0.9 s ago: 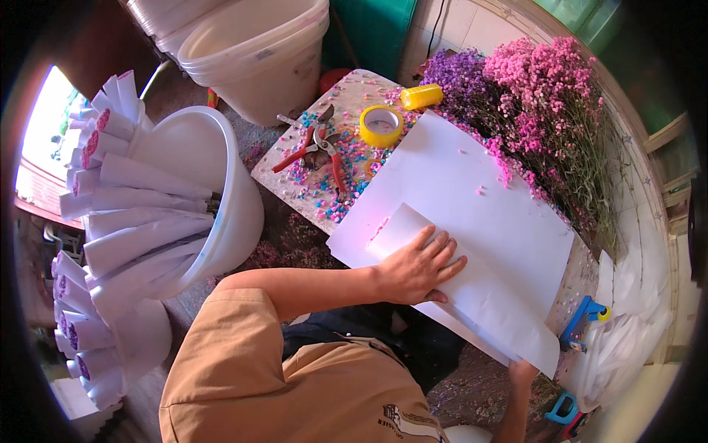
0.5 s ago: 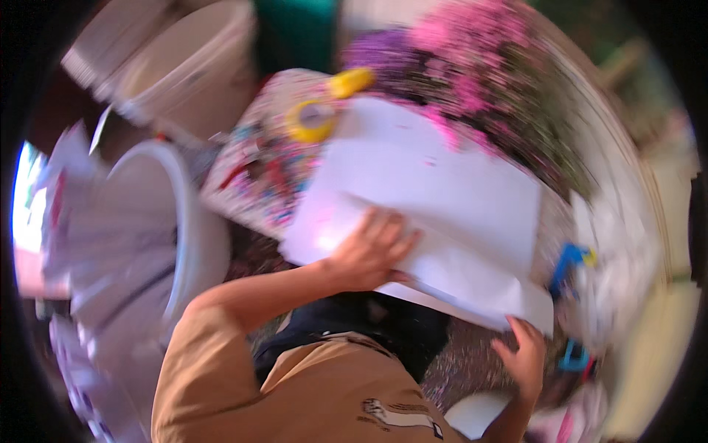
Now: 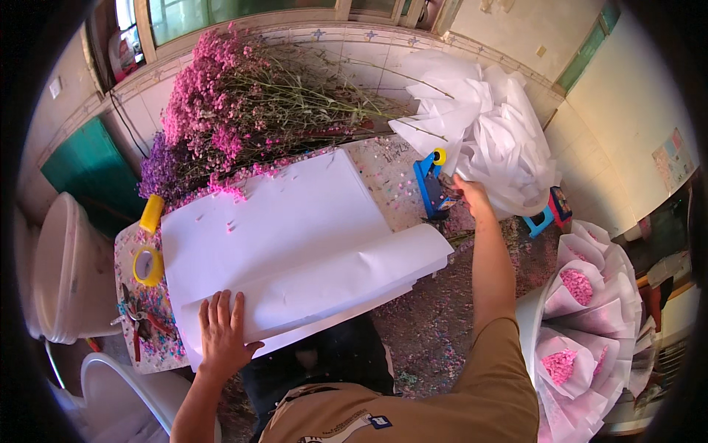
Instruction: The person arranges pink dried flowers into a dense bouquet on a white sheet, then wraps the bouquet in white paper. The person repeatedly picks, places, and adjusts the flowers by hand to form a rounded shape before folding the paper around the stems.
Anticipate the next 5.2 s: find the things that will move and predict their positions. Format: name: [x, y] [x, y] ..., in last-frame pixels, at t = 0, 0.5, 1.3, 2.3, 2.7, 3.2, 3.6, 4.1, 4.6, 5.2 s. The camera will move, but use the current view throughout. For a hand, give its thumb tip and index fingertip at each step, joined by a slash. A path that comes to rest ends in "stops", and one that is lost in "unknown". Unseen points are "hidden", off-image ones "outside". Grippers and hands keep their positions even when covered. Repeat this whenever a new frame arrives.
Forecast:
pink flower bouquet wrapped in white paper: [326, 282] [323, 286] [305, 290] [333, 283] [301, 293] [292, 293] [298, 286] [304, 292] [289, 277] [304, 280]
left hand: [259, 346]/[239, 295] [258, 348]/[239, 297] [275, 320]/[247, 281] [218, 317]/[209, 297] [199, 324]/[195, 330] [200, 309]/[205, 311] [201, 309]/[207, 312] [298, 309]/[282, 273] [256, 300]/[262, 260] [297, 284]/[300, 257]
right hand: [453, 176]/[455, 187] [450, 212]/[450, 217] [290, 327]/[309, 323] [456, 210]/[455, 215] [455, 208]/[458, 219] [216, 319]/[234, 315] [210, 307]/[224, 286] [351, 296]/[319, 258] [333, 281]/[308, 248] [392, 262]/[382, 248]

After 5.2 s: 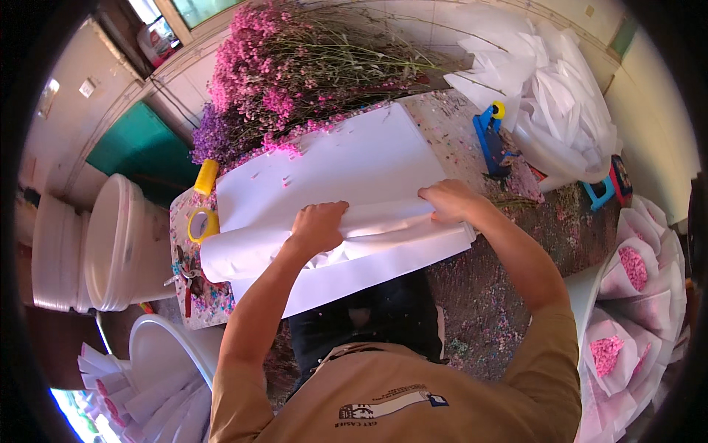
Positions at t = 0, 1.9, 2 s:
pink flower bouquet wrapped in white paper: [348, 233] [362, 219] [367, 213]
left hand: [341, 236]/[345, 210] [447, 232]/[451, 214] [452, 227]/[457, 210]
right hand: [438, 216]/[428, 201] [469, 221]/[464, 199] [476, 213]/[471, 192]

